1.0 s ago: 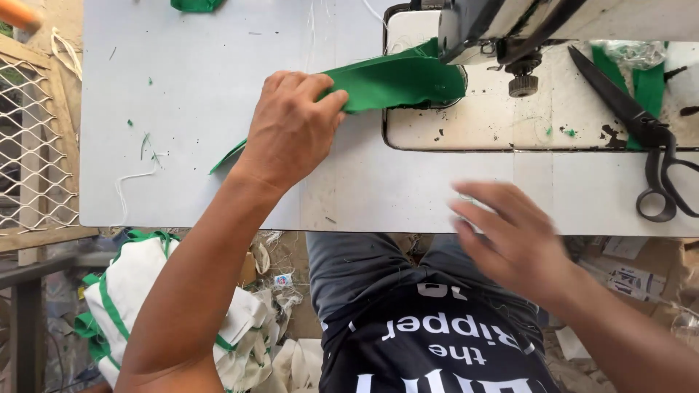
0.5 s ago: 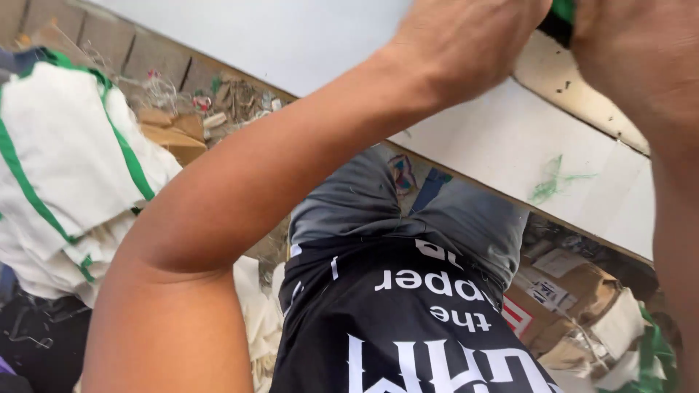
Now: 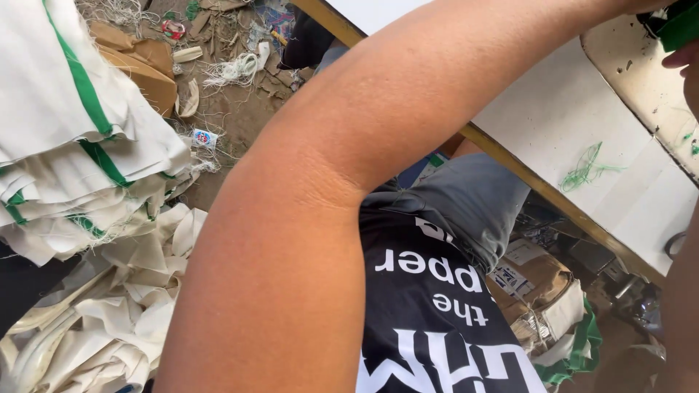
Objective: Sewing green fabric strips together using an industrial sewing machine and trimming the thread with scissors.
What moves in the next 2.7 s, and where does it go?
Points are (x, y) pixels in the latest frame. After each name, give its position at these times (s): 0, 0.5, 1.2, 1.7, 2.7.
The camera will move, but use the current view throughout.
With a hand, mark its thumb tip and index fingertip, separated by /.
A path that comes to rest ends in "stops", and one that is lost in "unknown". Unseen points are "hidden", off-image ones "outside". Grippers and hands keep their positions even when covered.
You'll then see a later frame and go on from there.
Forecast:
green fabric panel with zipper: (679, 26) (682, 7) (565, 54) (578, 50) (598, 105)
left hand: (376, 77)/(371, 83) (423, 124)/(397, 128) outside (625, 28)/(627, 32) (615, 75)/(665, 20)

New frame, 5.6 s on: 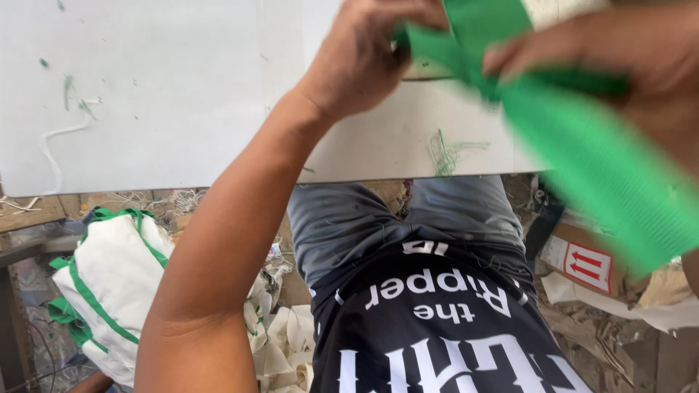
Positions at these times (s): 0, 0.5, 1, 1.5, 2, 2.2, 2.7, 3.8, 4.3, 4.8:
green fabric panel with zipper: (513, 96) (438, 87) (442, 76) (444, 50) (449, 11) (450, 1) (461, 6) (470, 18) (492, 16) hidden
left hand: (404, 43)/(446, 32) (397, 122)/(438, 78) (418, 146)/(440, 85) (414, 124)/(441, 48) (428, 74)/(442, 55) (432, 61)/(436, 68) (411, 53)/(431, 24) (480, 51)/(421, 45) unknown
right hand: (550, 110)/(505, 73) (496, 157)/(440, 97) (440, 171)/(440, 99) (461, 109)/(442, 72) (467, 115)/(446, 112) (493, 87)/(481, 75) (504, 28)/(508, 41) (479, 97)/(541, 19) (515, 17)/(519, 4) (552, 34)/(528, 22)

